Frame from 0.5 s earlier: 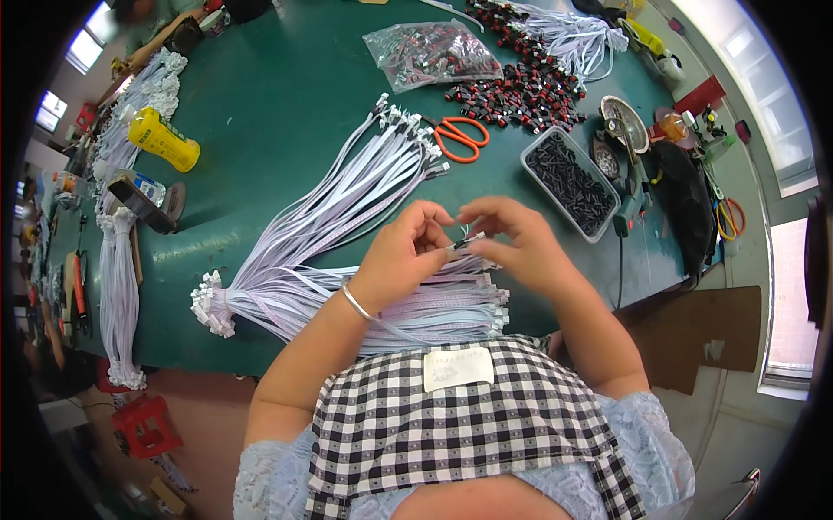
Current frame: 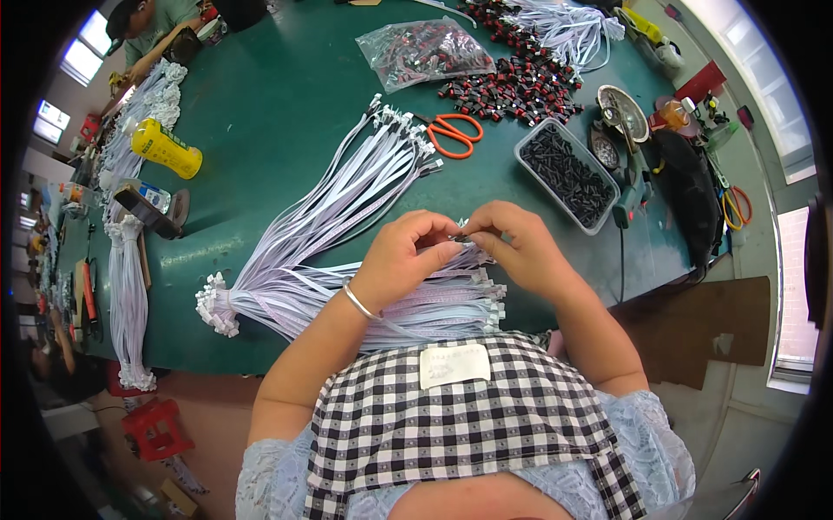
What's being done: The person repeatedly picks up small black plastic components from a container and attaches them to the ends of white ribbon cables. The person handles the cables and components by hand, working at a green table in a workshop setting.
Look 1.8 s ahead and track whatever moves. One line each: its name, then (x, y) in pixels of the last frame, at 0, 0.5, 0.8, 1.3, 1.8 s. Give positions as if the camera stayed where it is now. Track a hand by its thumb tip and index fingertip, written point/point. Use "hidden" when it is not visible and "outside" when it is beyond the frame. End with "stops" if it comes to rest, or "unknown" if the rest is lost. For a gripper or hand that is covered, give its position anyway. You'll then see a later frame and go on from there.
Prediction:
white ribbon cable: (346, 269) (341, 258) (342, 238) (348, 231) (348, 231)
small black plastic sleeve: (459, 238) (456, 212) (442, 181) stops
left hand: (452, 253)/(453, 234) (443, 222)/(439, 212) (423, 189)/(420, 180) (453, 230)/(453, 222) (452, 241)/(461, 234)
right hand: (474, 239)/(469, 231) (474, 212)/(475, 205) (552, 179)/(553, 168) (567, 191)/(569, 183) (568, 188)/(571, 183)

